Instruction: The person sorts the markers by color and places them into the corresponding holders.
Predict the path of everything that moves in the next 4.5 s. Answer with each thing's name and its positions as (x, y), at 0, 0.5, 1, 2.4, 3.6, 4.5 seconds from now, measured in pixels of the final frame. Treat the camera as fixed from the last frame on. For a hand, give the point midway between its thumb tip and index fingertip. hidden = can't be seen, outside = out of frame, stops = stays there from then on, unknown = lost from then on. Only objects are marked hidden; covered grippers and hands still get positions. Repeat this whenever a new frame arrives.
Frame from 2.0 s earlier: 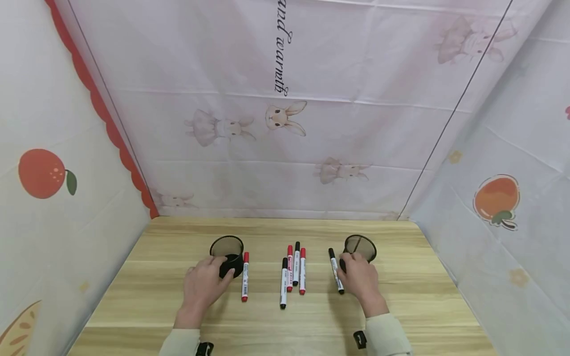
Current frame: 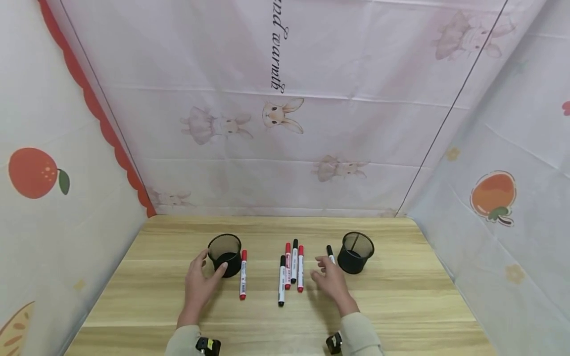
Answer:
left hand: (213, 256) (212, 254) (213, 250) (218, 246) stops
right hand: (309, 265) (305, 263) (303, 261) (298, 260) (298, 258) (293, 254)

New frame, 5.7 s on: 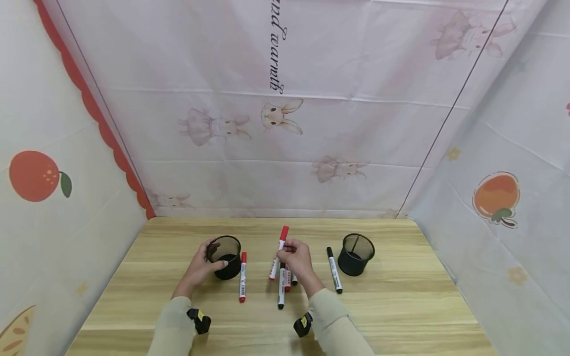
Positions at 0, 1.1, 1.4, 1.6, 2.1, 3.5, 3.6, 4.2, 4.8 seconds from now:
red-capped white marker: (279, 252) (265, 243) (263, 239) (262, 238) (254, 241) (235, 251) (234, 252) (228, 255) (228, 256)
right hand: (276, 249) (265, 240) (262, 237) (261, 236) (255, 239) (240, 248) (240, 249) (239, 251) (243, 261)

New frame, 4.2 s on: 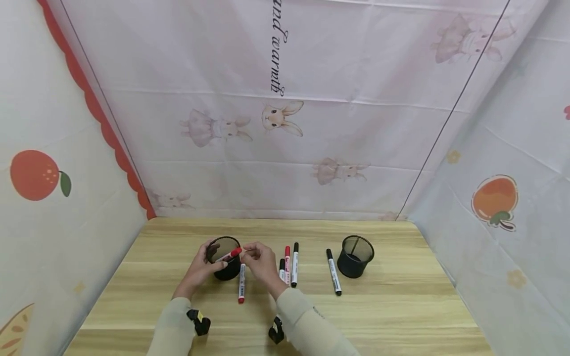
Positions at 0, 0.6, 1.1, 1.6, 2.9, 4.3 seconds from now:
red-capped white marker: (241, 279) (241, 279) (241, 279) (243, 277) (245, 272) (248, 255)
right hand: (239, 252) (243, 262) (243, 273) (240, 275) (241, 271) (244, 257)

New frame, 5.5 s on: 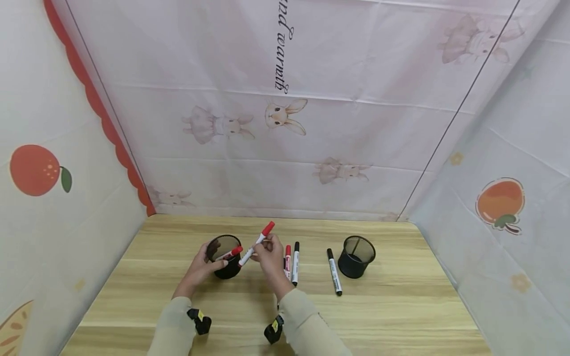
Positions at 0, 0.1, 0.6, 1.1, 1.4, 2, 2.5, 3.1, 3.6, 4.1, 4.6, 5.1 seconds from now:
red-capped white marker: (256, 243) (256, 243) (255, 244) (253, 242) (250, 243) (243, 247) (239, 250) (231, 251) stops
right hand: (253, 241) (252, 241) (251, 241) (250, 241) (248, 240) (245, 244) (242, 247) (242, 249) (241, 251) (248, 253) (258, 255) (263, 260)

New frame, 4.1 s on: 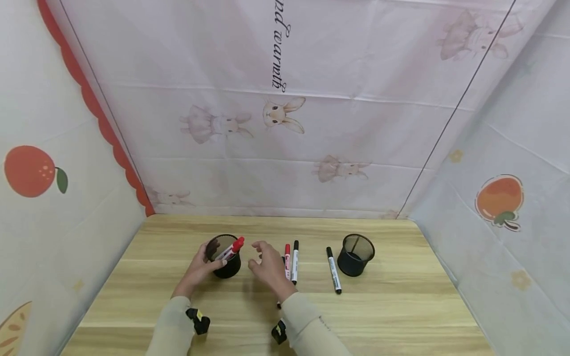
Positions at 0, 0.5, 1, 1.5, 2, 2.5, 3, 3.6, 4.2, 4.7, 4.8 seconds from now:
red-capped white marker: (287, 265) (287, 265) (287, 265) (287, 265) (287, 265) (280, 270) (283, 261) (283, 254) (284, 251) (272, 250) (272, 248)
black-capped white marker: (295, 262) (295, 262) (295, 262) (295, 262) (295, 262) (295, 262) (295, 262) (287, 237) (290, 236) (293, 248) (293, 248)
right hand: (248, 252) (257, 254) (263, 259) (266, 263) (274, 266) (279, 267) (280, 266) (280, 262) (283, 261) (276, 258) (275, 257)

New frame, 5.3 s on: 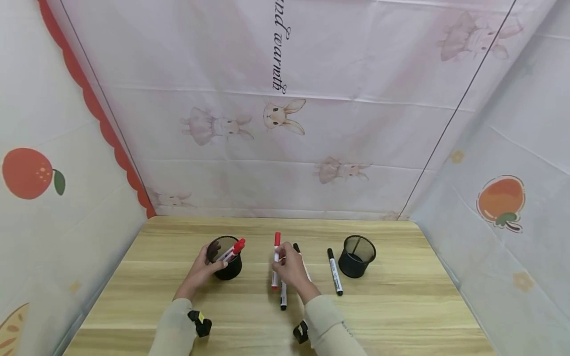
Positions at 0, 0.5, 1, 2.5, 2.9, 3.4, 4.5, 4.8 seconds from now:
red-capped white marker: (275, 261) (269, 258) (266, 255) (253, 244) (248, 248) (243, 251) (237, 254) (233, 254)
right hand: (272, 257) (267, 254) (264, 247) (254, 241) (248, 246) (245, 248) (239, 253) (235, 253)

